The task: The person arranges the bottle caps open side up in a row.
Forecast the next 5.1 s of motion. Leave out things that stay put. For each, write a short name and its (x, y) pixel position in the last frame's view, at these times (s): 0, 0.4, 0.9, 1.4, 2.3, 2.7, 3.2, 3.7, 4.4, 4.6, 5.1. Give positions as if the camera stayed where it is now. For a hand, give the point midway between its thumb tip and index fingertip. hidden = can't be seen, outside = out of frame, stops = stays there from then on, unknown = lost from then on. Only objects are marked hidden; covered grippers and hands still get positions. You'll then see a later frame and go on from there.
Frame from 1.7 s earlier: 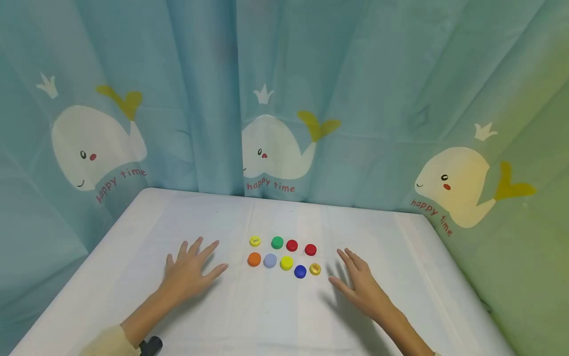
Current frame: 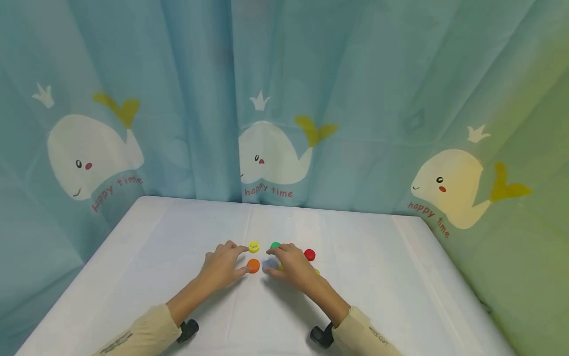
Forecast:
orange bottle cap: (252, 266) (252, 266) (253, 265) (251, 264) (247, 267) (252, 276) (252, 283) (250, 294) stops
left hand: (247, 262) (249, 263) (251, 267) (249, 267) (246, 271) (250, 279) (249, 283) (248, 299) (246, 303) (245, 304) (237, 282)
right hand: (266, 263) (257, 264) (253, 267) (249, 267) (248, 274) (252, 282) (253, 287) (250, 300) (249, 303) (250, 303) (267, 283)

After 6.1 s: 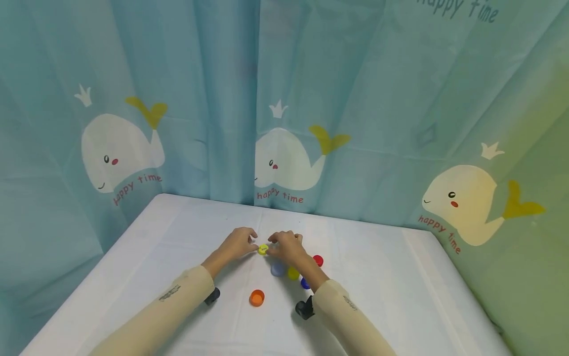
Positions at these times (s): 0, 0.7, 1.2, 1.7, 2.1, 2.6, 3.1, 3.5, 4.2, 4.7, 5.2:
small yellow bottle cap: (263, 249) (263, 248) (263, 245) (264, 240) (268, 244) (276, 257) (281, 264) (282, 273) (277, 295) stops
left hand: (256, 245) (259, 251) (259, 248) (262, 242) (269, 244) (277, 259) (279, 266) (279, 276) (273, 296) stops
right hand: (266, 248) (263, 252) (262, 250) (262, 243) (270, 244) (277, 259) (281, 265) (279, 276) (278, 299) stops

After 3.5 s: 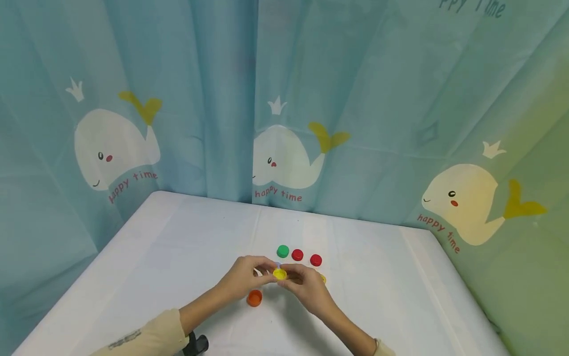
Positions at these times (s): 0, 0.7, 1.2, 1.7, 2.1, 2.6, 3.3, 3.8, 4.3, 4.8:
small yellow bottle cap: (280, 274) (275, 296) stops
pale blue bottle cap: (275, 269) (275, 269) (275, 269) (275, 269) (275, 269) (275, 269) (276, 266) (276, 260) (279, 255) (284, 257)
left hand: (278, 276) (271, 297) (272, 301) (273, 297) (269, 282) (272, 268) (274, 270) (276, 257) (277, 255) (284, 260)
right hand: (278, 277) (276, 300) (273, 304) (274, 304) (279, 297) (282, 268) (275, 272) (277, 263) (280, 260) (286, 262)

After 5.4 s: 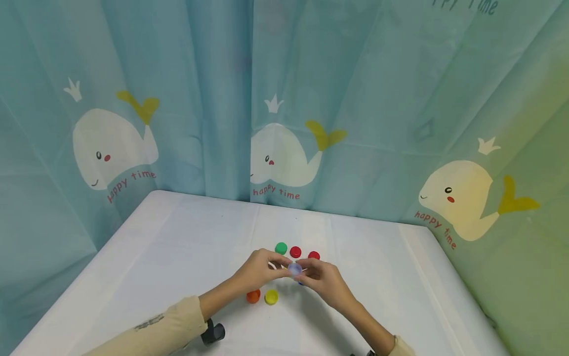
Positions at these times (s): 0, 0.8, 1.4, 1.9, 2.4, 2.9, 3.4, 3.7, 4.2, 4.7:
pale blue bottle cap: (294, 269) (292, 296) (290, 300) stops
left hand: (293, 272) (291, 299) (288, 303) (288, 300) (278, 261) (285, 270) (288, 272) (289, 268) (291, 262) (291, 262)
right hand: (295, 274) (291, 300) (290, 305) (291, 305) (296, 274) (290, 272) (289, 273) (289, 269) (290, 267) (295, 265)

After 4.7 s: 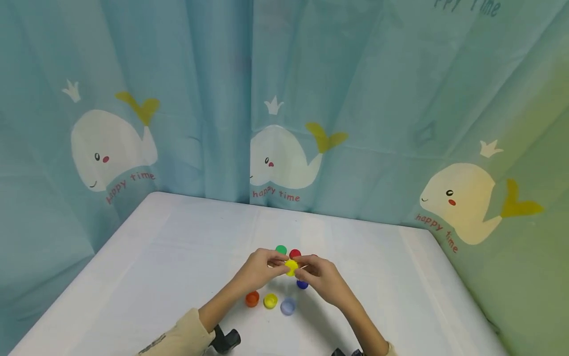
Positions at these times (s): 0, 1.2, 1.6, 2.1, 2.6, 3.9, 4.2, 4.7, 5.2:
large yellow bottle cap: (291, 267) (300, 275) (302, 281) (304, 291) (304, 301) (304, 305) stops
left hand: (291, 266) (300, 276) (302, 283) (304, 296) (304, 304) (303, 309) (303, 309) (302, 307) (289, 290)
right hand: (294, 269) (302, 278) (302, 284) (303, 297) (306, 307) (304, 310) (304, 311) (304, 311) (309, 298)

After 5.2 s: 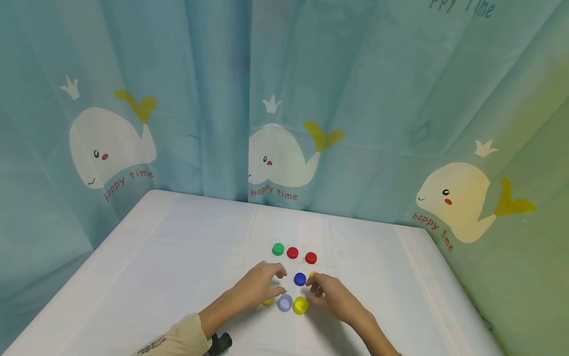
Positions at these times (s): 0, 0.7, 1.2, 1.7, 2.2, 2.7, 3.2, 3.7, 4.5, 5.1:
green bottle cap: (278, 249) (278, 249) (278, 249) (278, 249) (278, 249) (278, 248) (278, 248) (279, 246) (287, 253) (293, 265)
left hand: (286, 287) (280, 271) (278, 263) (272, 252) (270, 245) (273, 247) (274, 251) (276, 249) (286, 253) (294, 266)
right hand: (306, 295) (297, 273) (291, 262) (286, 250) (283, 249) (279, 249) (279, 252) (278, 251) (286, 257) (297, 267)

